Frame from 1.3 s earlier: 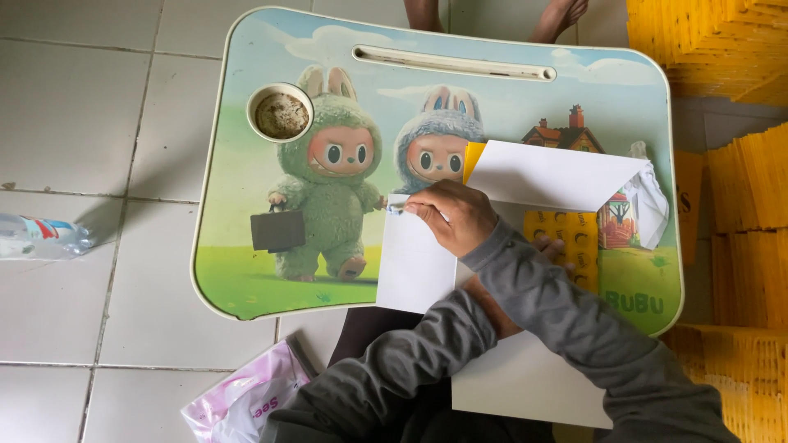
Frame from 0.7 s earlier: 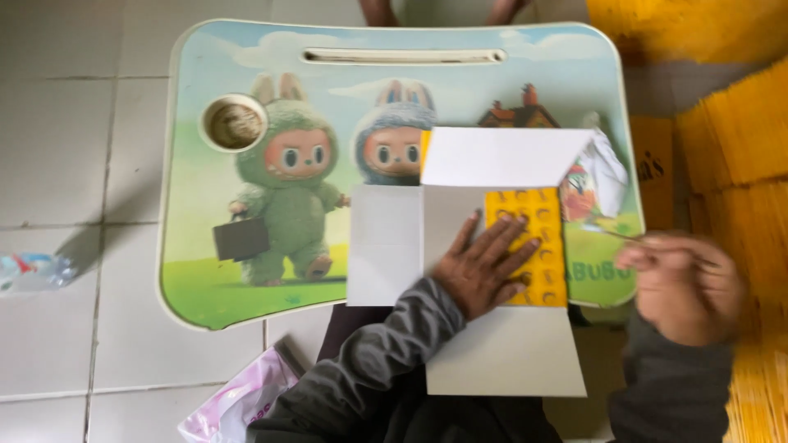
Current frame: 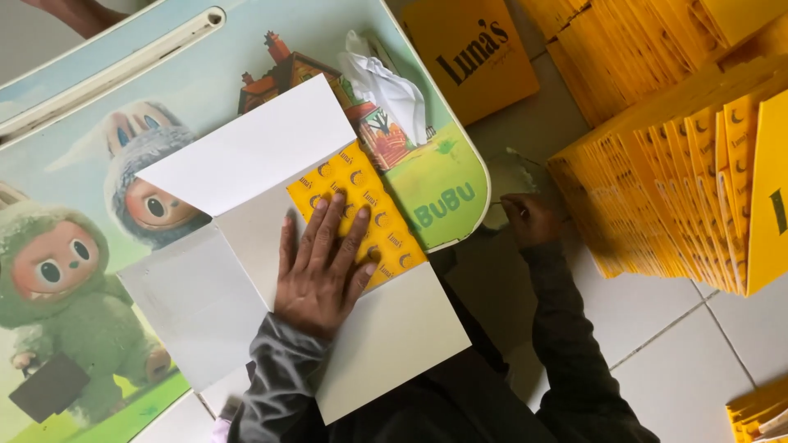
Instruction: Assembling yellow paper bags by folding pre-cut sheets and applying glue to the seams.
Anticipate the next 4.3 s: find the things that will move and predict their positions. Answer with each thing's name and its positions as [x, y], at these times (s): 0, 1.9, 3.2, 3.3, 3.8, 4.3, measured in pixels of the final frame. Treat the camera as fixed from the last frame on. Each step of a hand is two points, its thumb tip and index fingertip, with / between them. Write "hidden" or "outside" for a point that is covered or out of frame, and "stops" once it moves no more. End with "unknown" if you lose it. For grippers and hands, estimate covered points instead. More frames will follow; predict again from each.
yellow and white paper bag sheet: [302, 246] [298, 256] [366, 216] [370, 214] [355, 210] [333, 226]
thin glue applicator stick: [499, 203] [188, 341] [186, 359] [181, 358] [203, 365] [234, 350]
left hand: [376, 264]/[366, 211] [240, 295]/[226, 294] [420, 239]/[402, 202] [425, 236]/[405, 200] [383, 213]/[385, 185] [316, 280]/[318, 262]
right hand: [505, 201]/[506, 197] [191, 319]/[193, 316] [184, 351]/[183, 355] [178, 347]/[178, 352] [195, 355]/[201, 357] [224, 346]/[234, 347]

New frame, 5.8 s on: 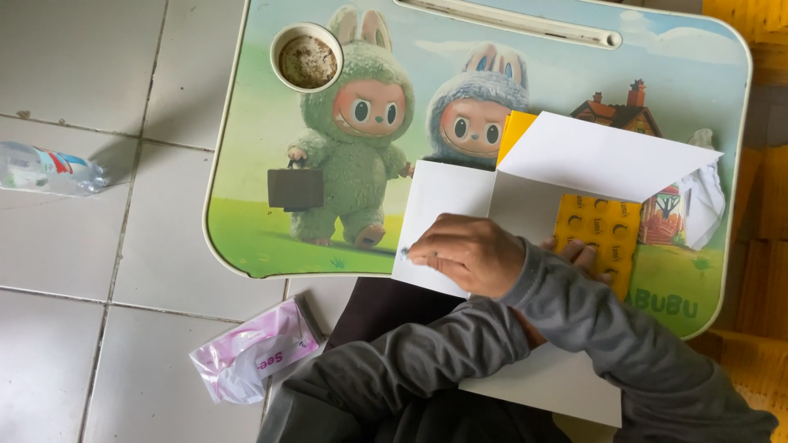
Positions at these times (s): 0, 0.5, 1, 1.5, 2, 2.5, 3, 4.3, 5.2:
yellow and white paper bag sheet: [552, 244] [555, 258] [585, 264] [562, 267] [558, 261] [575, 252] [577, 248] [547, 260] [548, 260]
thin glue applicator stick: [412, 253] [596, 211] [592, 233] [600, 233] [606, 238] [699, 350] [661, 328] [661, 187] [664, 138]
left hand: [606, 306]/[589, 270] [587, 301]/[595, 285] [484, 247]/[486, 207] [533, 263]/[542, 233] [568, 268]/[569, 215] [585, 276]/[593, 220] [585, 270]/[592, 218] [571, 261]/[577, 210] [574, 260]/[579, 208]
right hand: [421, 250]/[412, 253] [644, 223]/[639, 215] [641, 241]/[629, 231] [648, 239]/[625, 234] [652, 250]/[635, 241] [720, 363]/[719, 362] [668, 331]/[669, 332] [690, 185]/[691, 177] [672, 135]/[673, 129]

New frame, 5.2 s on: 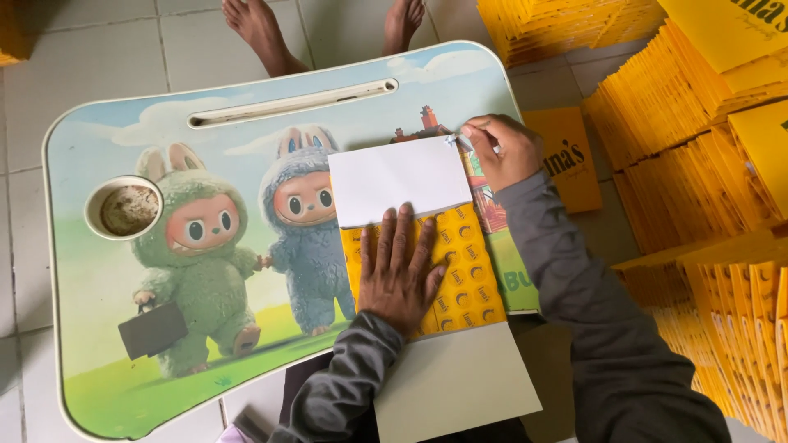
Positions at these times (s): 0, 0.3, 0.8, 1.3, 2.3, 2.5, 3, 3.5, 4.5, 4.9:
thin glue applicator stick: [463, 135] [480, 187] [457, 134] [444, 136] [629, 185] [625, 255] [562, 286] [559, 295] [399, 139] [378, 139]
right hand: [468, 130]/[465, 126] [484, 176]/[476, 169] [460, 129]/[457, 123] [450, 132]/[444, 127] [678, 192]/[674, 190] [646, 266]/[649, 267] [567, 281]/[569, 283] [570, 290]/[570, 299] [421, 112]/[425, 119] [394, 117]/[399, 120]

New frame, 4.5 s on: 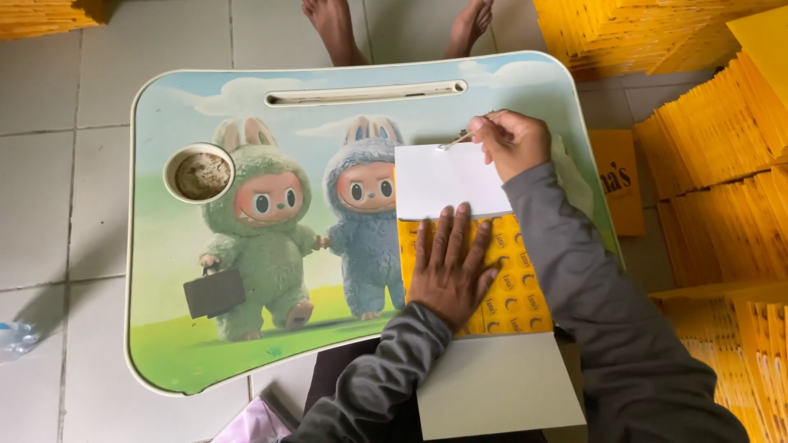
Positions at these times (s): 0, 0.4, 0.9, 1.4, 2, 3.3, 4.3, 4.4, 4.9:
thin glue applicator stick: [461, 140] [439, 138] [435, 142] [463, 138] [413, 188] [527, 248] [581, 302] [591, 302] [528, 213]
left hand: [492, 266]/[482, 218] [493, 267]/[483, 219] [493, 268]/[484, 221] [493, 267]/[484, 221] [494, 266]/[485, 224] [479, 266]/[475, 239] [486, 235]/[486, 229] [478, 252]/[481, 234] [498, 273]/[515, 237]
right hand: [488, 116]/[489, 124] [459, 119]/[462, 122] [445, 125]/[447, 127] [470, 122]/[474, 127] [423, 169]/[423, 174] [558, 230]/[546, 237] [588, 263]/[584, 280] [597, 262]/[595, 279] [566, 184]/[548, 199]

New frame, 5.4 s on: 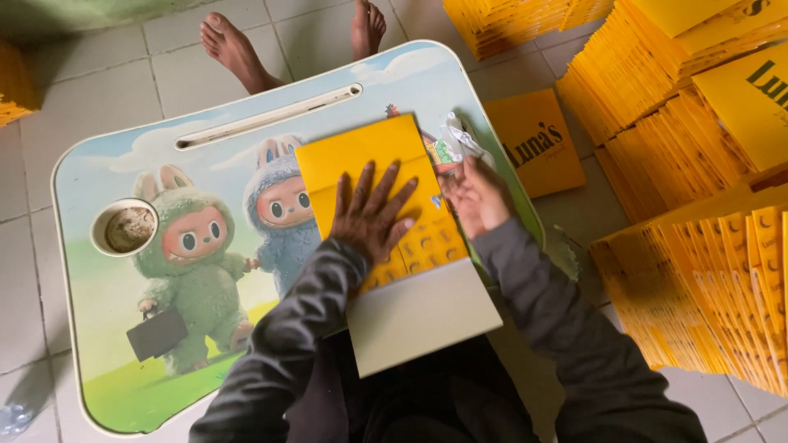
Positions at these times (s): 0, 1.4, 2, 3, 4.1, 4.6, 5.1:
yellow and white paper bag sheet: [388, 228] [393, 209] [393, 210] [391, 216] [390, 212] [378, 205] [376, 198]
thin glue applicator stick: [447, 194] [556, 256] [564, 271] [499, 256] [509, 299] [507, 287] [503, 288]
left hand: [412, 219]/[417, 182] [454, 257]/[454, 193] [454, 257]/[454, 193] [449, 258]/[449, 193] [448, 256]/[449, 191] [443, 238]/[435, 176] [439, 244]/[431, 172]
right hand: [471, 162]/[463, 174] [567, 258]/[566, 254] [583, 271]/[580, 271] [509, 257]/[513, 252] [528, 297]/[521, 290] [528, 295]/[516, 288] [514, 307]/[508, 302]

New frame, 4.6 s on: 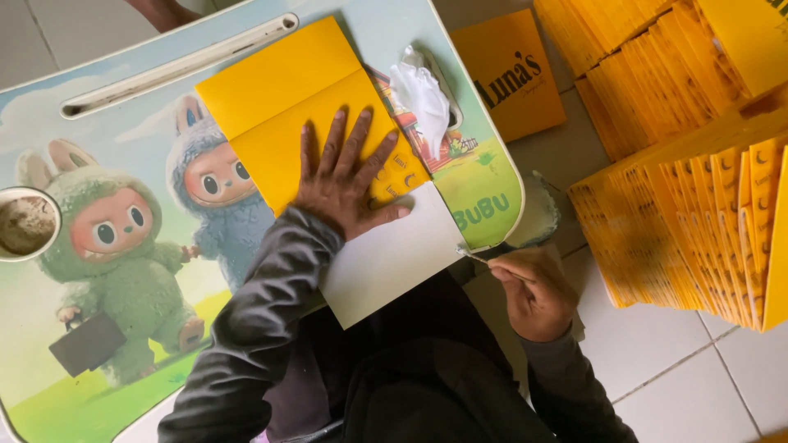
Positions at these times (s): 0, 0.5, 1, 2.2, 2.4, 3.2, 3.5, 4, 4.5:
yellow and white paper bag sheet: [332, 170] [329, 162] [332, 160] [324, 144] [329, 141] [323, 146] [337, 161] stops
thin glue applicator stick: [480, 258] [476, 257] [437, 281] [527, 231] [530, 231] [574, 238] [410, 284] [314, 252] [329, 271]
left hand: [410, 205]/[398, 133] [406, 212]/[393, 129] [405, 209]/[393, 128] [407, 191]/[384, 112] [410, 189]/[387, 112] [401, 192]/[375, 113] [388, 211]/[382, 133] [378, 214]/[379, 136] [386, 213]/[378, 134]
right hand: [504, 266]/[490, 259] [488, 277]/[482, 273] [453, 303]/[443, 299] [534, 236]/[534, 228] [532, 234]/[532, 226] [609, 241]/[602, 241] [446, 272]/[439, 272] [326, 244]/[325, 237] [341, 268]/[337, 263]

